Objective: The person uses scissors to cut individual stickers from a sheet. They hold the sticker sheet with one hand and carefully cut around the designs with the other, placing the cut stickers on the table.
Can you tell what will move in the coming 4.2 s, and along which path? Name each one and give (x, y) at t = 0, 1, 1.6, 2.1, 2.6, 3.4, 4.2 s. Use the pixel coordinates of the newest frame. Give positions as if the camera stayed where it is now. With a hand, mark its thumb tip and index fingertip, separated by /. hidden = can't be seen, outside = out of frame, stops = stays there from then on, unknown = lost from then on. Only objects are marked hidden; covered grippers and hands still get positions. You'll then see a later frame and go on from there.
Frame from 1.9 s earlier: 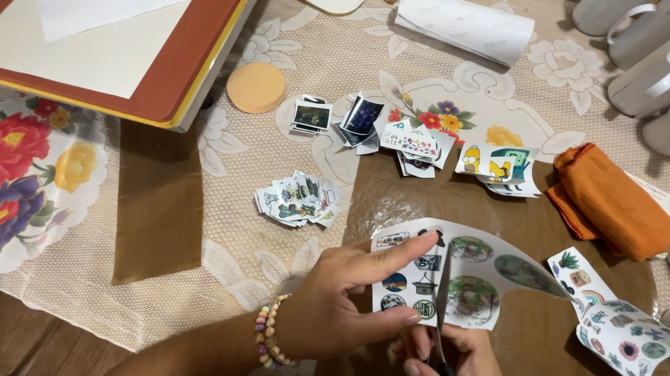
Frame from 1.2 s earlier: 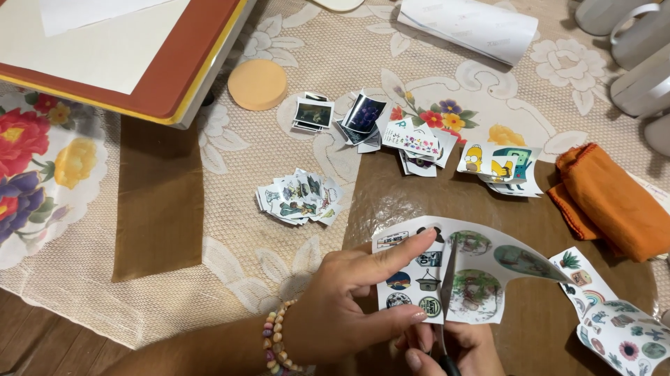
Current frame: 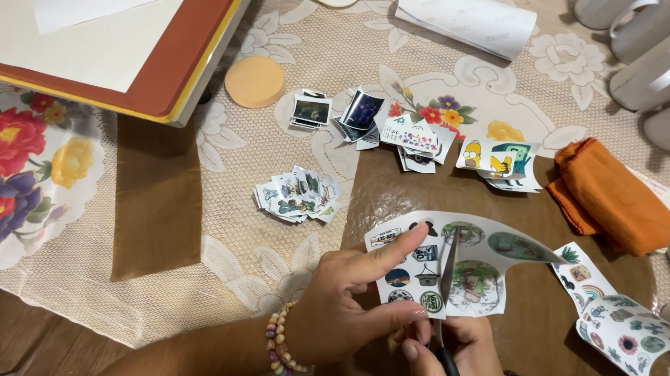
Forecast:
black-handled scissors: (440, 315) (435, 312) (441, 305) (440, 305) (440, 305) (438, 305) (439, 299)
teal oval sticker: (516, 247) (512, 250) (506, 276) (506, 276) (511, 273) (512, 262) (507, 251)
small round pale green sticker: (462, 233) (457, 233) (466, 248) (464, 248) (465, 246) (464, 241) (462, 237)
left hand: (422, 311)/(425, 234) (411, 288)/(410, 235) (413, 293)/(417, 240) (412, 295)/(417, 241) stops
right hand: (405, 340)/(410, 345) (402, 336)/(402, 329) (412, 329)/(430, 260) (411, 326)/(421, 268) (411, 326)/(425, 300) (404, 327)/(424, 282) (413, 323)/(430, 273)

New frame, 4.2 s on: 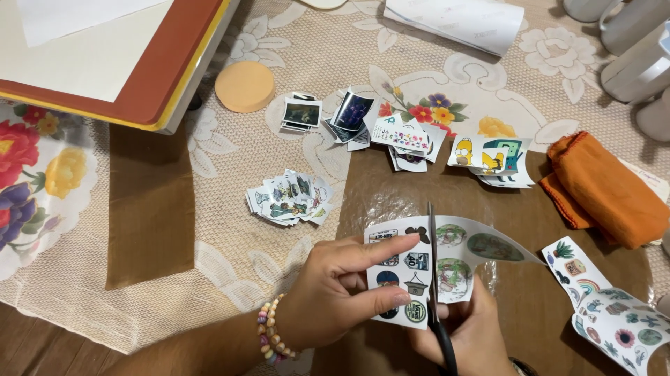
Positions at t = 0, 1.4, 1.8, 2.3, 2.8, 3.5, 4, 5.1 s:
black-handled scissors: (433, 298) (394, 331) (408, 335) (425, 297) (456, 309) (462, 298) (464, 284) (449, 263)
sticker sheet with small dark logos: (400, 272) (576, 297) stops
teal oval sticker: (495, 248) (431, 320) (421, 267) (400, 135) (447, 214) (452, 217) (451, 212) (453, 191)
large round green sticker: (453, 278) (483, 353) (450, 312) (511, 189) (573, 289) (570, 272) (572, 254) (569, 229)
small round pale green sticker: (450, 235) hidden hidden hidden hidden (447, 256) (451, 252) (448, 228)
left hand: (405, 298)/(411, 241) (542, 218)/(549, 220) (416, 272)/(409, 254) (409, 180)/(409, 171) (449, 249)/(418, 262) (455, 249)/(412, 262) (461, 245)/(446, 254) (435, 209)/(452, 160)
right hand: (408, 322)/(424, 271) (439, 359)/(415, 319) (389, 355)/(390, 296) (389, 325)/(423, 328) (415, 329)/(445, 328) (420, 315)/(449, 326) (419, 309)/(450, 325) (414, 280)/(432, 298)

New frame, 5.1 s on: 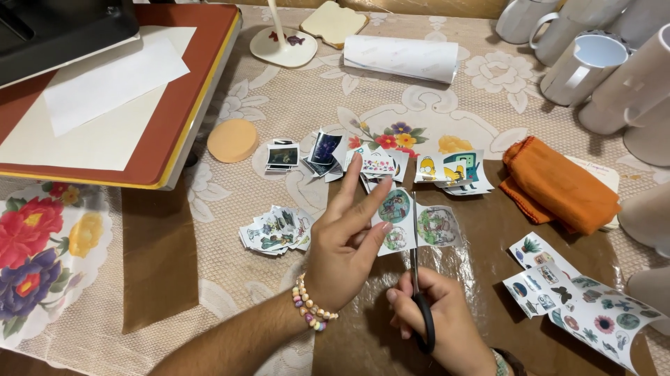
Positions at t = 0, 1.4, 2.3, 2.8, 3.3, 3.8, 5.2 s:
black-handled scissors: (416, 272) (419, 274) (512, 219) (422, 304) (424, 299) (424, 298) (415, 288)
teal oval sticker: (394, 208) (390, 209) (401, 247) (393, 252) (396, 259) (395, 257) (384, 247)
large round green sticker: (438, 225) (408, 243) stops
small round pale green sticker: (395, 239) (397, 239) (442, 245) (441, 251) (445, 256) (442, 251) (425, 241)
left hand: (387, 225)/(383, 183) (398, 233)/(388, 185) (412, 268)/(410, 260) (409, 258)/(400, 273) (414, 266)/(405, 287) (411, 262)/(397, 283) (401, 248)/(385, 254)
right hand: (388, 291)/(405, 306) (390, 289)/(405, 302) (454, 254)/(479, 258) (382, 346)/(402, 331) (384, 339)/(407, 327) (381, 334)/(412, 328) (377, 320)/(407, 322)

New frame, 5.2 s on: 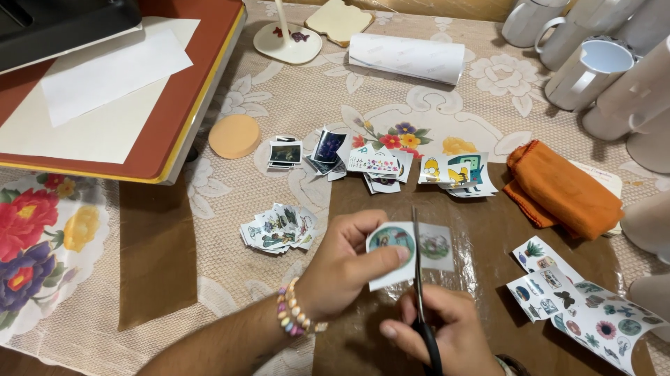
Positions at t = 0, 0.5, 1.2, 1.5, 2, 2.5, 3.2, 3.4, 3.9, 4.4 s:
black-handled scissors: (420, 292) (402, 284) (472, 238) (426, 222) (396, 267) (458, 296) stops
teal oval sticker: (392, 251) (375, 218) (265, 229) (273, 229) (273, 229) hidden hidden hidden hidden hidden
large round green sticker: (416, 247) (416, 247) (416, 247) (411, 254) (357, 300) (269, 226) stops
small round pale green sticker: (435, 247) (404, 217) (326, 218) (293, 219) (240, 220) (244, 217) (248, 213) (249, 215) (250, 211) (256, 224)
left hand: (409, 253)/(392, 259) (389, 216)/(390, 212) (274, 230)/(276, 195) (276, 218)/(275, 195) (354, 294)/(357, 283) (264, 224)/(257, 218) (250, 218)/(261, 200) (251, 222)/(258, 207) (246, 218)/(251, 202) (251, 220)/(262, 212)
right hand: (380, 325)/(411, 327) (372, 301)/(396, 309) (438, 249)/(453, 241) (415, 263)/(442, 256) (379, 302)/(392, 298) (439, 332)/(439, 298) (440, 323)/(438, 306) stops

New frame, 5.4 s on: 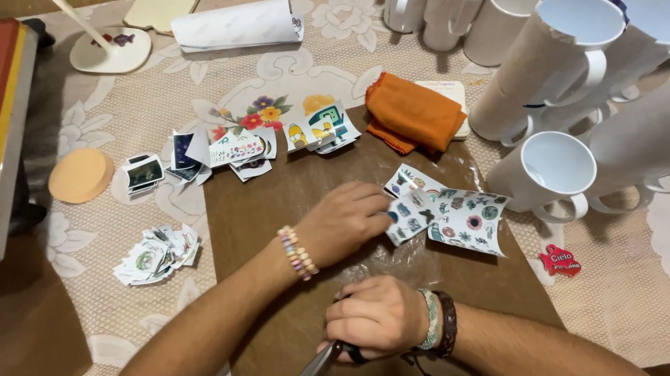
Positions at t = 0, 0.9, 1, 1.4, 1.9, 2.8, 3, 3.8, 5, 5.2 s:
black-handled scissors: (327, 356) (373, 222) (363, 221) (345, 222) (327, 190) (283, 288) (282, 288) (287, 281) (297, 258) (297, 259)
sticker sheet with small dark logos: (409, 217) (307, 281) (312, 274) (295, 271) (266, 237) (226, 254) (230, 252) (236, 248) (246, 225) (247, 225)
sticker strip with black butterfly design: hidden hidden hidden hidden hidden (213, 254) (217, 252) (226, 245) (243, 219) (243, 220)
left hand: (386, 221)/(375, 225) (284, 260)/(291, 274) (278, 254)/(286, 269) (260, 247)/(263, 263) (252, 256)/(268, 238) (237, 258)/(240, 283) (241, 257)/(241, 284) (245, 255)/(247, 269) (245, 227)/(214, 258) (245, 227)/(214, 259)
right hand: (325, 353)/(330, 331) (340, 250)/(357, 244) (336, 255)/(354, 249) (328, 267)/(347, 255) (301, 236)/(316, 225) (258, 314)/(280, 304) (256, 315)/(279, 306) (263, 314)/(287, 309) (276, 287)/(299, 290) (276, 287)/(299, 289)

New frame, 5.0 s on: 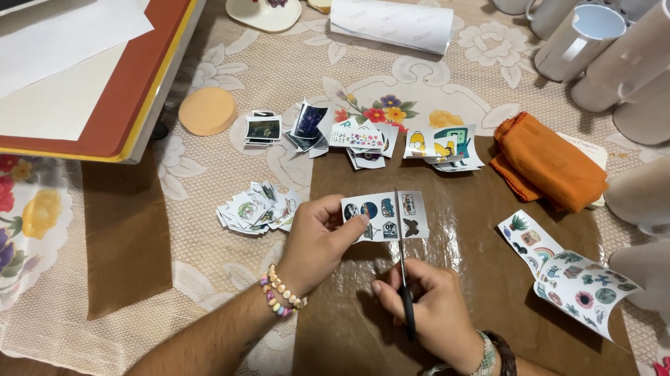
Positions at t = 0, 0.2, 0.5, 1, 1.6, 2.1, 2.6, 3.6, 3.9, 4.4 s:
black-handled scissors: (403, 266) (402, 267) (403, 267) (398, 295) (397, 295) (398, 294) (398, 291) (398, 284) (398, 284) (416, 277)
sticker sheet with small dark logos: (379, 216) (379, 217) (371, 218) (377, 230) (380, 234) (382, 236) (381, 235) (380, 236) (379, 235) (372, 234)
sticker strip with black butterfly design: (412, 214) (412, 215) (417, 229) (417, 229) (417, 229) (417, 229) (417, 229) (417, 229) (417, 229) hidden
left hand: (368, 217)/(333, 236) (367, 217)/(333, 236) (366, 216)/(332, 236) (375, 232)/(355, 254) (376, 237)/(354, 258) (378, 240)/(351, 262) (377, 239)/(348, 263) (378, 238)/(361, 255) stops
right hand: (372, 286)/(396, 298) (372, 286)/(396, 298) (373, 285)/(395, 297) (366, 313)/(386, 309) (365, 313)/(389, 312) (366, 313)/(389, 312) (365, 311)/(391, 314) (368, 309)/(392, 318) (368, 308)/(392, 317) (379, 297)/(400, 305)

